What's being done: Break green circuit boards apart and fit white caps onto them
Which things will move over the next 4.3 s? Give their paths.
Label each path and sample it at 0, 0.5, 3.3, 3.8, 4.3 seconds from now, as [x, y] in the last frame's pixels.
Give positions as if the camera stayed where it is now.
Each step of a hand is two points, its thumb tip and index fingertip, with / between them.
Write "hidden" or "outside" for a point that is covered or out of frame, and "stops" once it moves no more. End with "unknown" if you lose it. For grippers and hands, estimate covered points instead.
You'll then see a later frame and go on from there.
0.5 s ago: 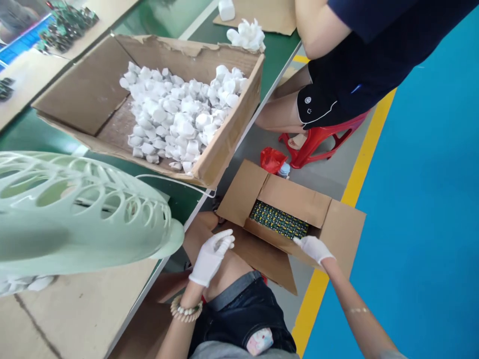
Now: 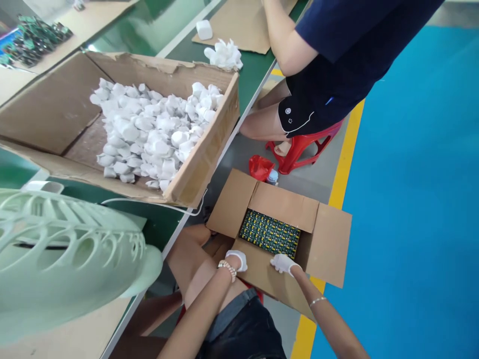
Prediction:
cardboard carton with flaps: hidden [283, 225] [287, 205] stops
bunch of green circuit board strips: [253, 227] [253, 227] [259, 218] stops

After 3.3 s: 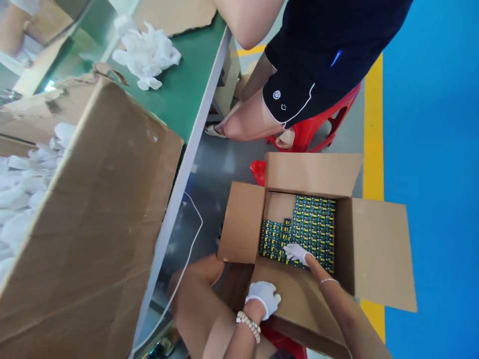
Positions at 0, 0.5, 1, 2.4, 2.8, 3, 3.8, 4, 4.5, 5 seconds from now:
bunch of green circuit board strips: [275, 240] [278, 243] [275, 242] [271, 240] [276, 242] [276, 244] [268, 239] stops
right hand: [286, 243]/[288, 241] [283, 224]/[285, 219] [279, 227]/[281, 223] [278, 250]/[285, 255] [276, 229]/[283, 230] [271, 228]/[273, 225] [266, 222]/[268, 220] [268, 221]/[271, 219] [263, 219]/[266, 217] [265, 218]/[268, 217]

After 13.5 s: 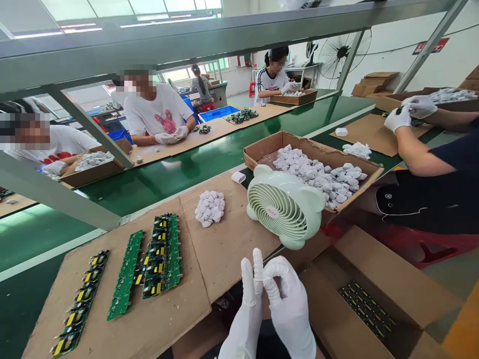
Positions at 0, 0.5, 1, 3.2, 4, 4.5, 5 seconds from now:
cardboard carton with flaps: [363, 304] [363, 304] [363, 304] [384, 305] [367, 302] stops
left hand: [260, 293]/[269, 261] [249, 285]/[251, 255] unknown
right hand: [264, 273]/[265, 284] [252, 288]/[249, 297] [304, 289]/[284, 276] unknown

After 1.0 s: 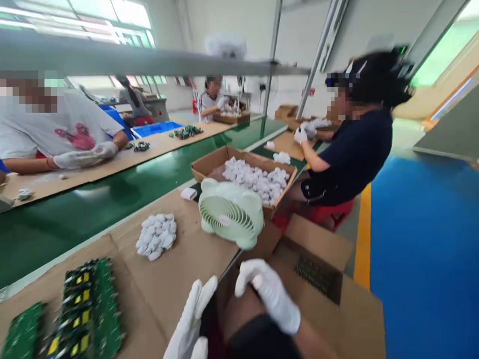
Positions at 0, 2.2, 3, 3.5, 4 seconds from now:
cardboard carton with flaps: [318, 279] [316, 268] [309, 272] stops

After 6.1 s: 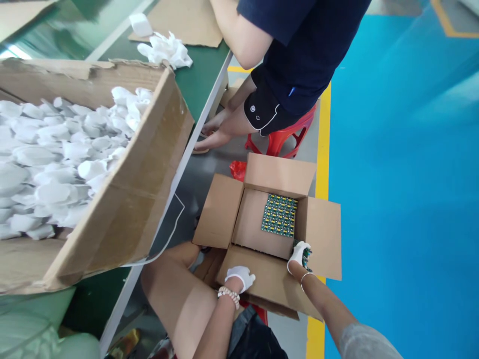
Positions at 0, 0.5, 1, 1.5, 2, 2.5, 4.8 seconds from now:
bunch of green circuit board strips: hidden hidden [250, 247] [228, 247] [237, 241] [237, 238] [232, 256]
bunch of green circuit board strips: [278, 226] [278, 226] [278, 226] [278, 226] [278, 226] [282, 225] [288, 245]

